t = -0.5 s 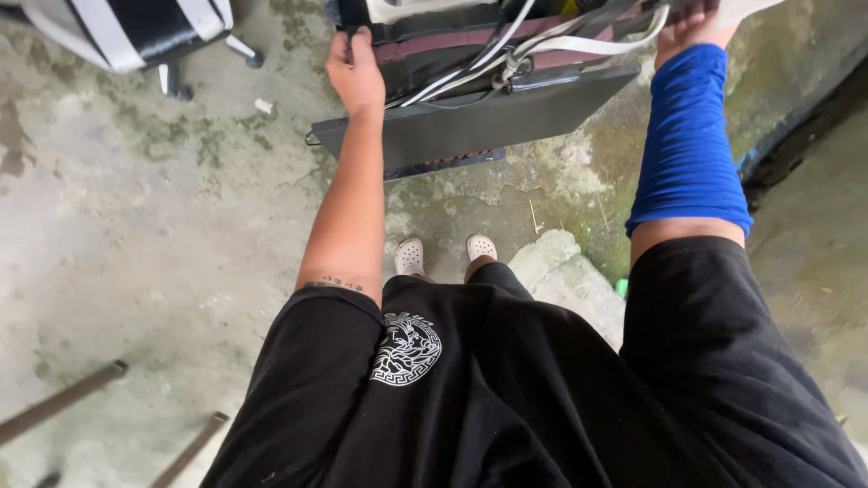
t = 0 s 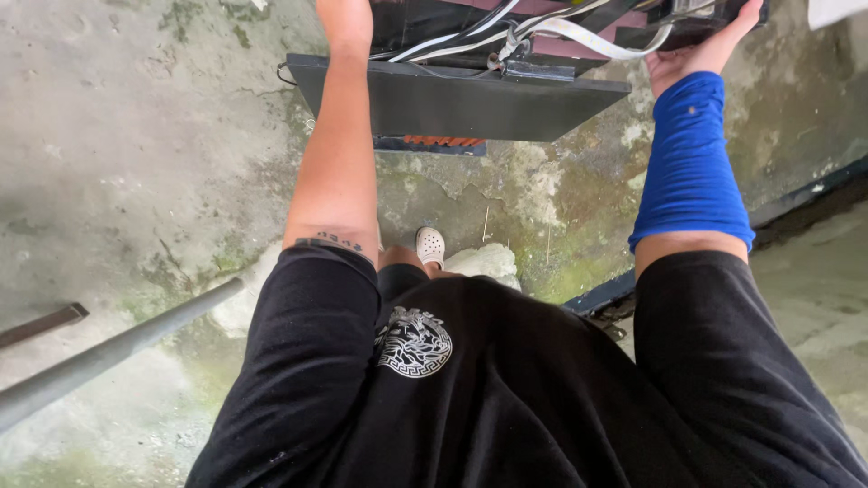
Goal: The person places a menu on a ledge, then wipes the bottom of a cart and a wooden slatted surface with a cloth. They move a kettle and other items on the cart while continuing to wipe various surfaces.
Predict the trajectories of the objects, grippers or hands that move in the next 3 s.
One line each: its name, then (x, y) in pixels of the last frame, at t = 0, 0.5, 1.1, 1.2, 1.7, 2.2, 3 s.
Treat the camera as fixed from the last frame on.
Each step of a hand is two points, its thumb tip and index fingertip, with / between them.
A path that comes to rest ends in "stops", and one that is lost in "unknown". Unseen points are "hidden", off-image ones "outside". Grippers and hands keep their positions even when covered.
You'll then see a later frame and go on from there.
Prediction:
black cart with mounted monitor: (481, 52) (493, 42) (492, 33) (488, 22) (496, 31) (498, 17) (497, 22)
right hand: (758, 13)/(700, 1) (758, 11)/(688, 1) (742, 20)/(686, 6) (742, 15)/(688, 3) (750, 5)/outside outside (737, 4)/(669, 0)

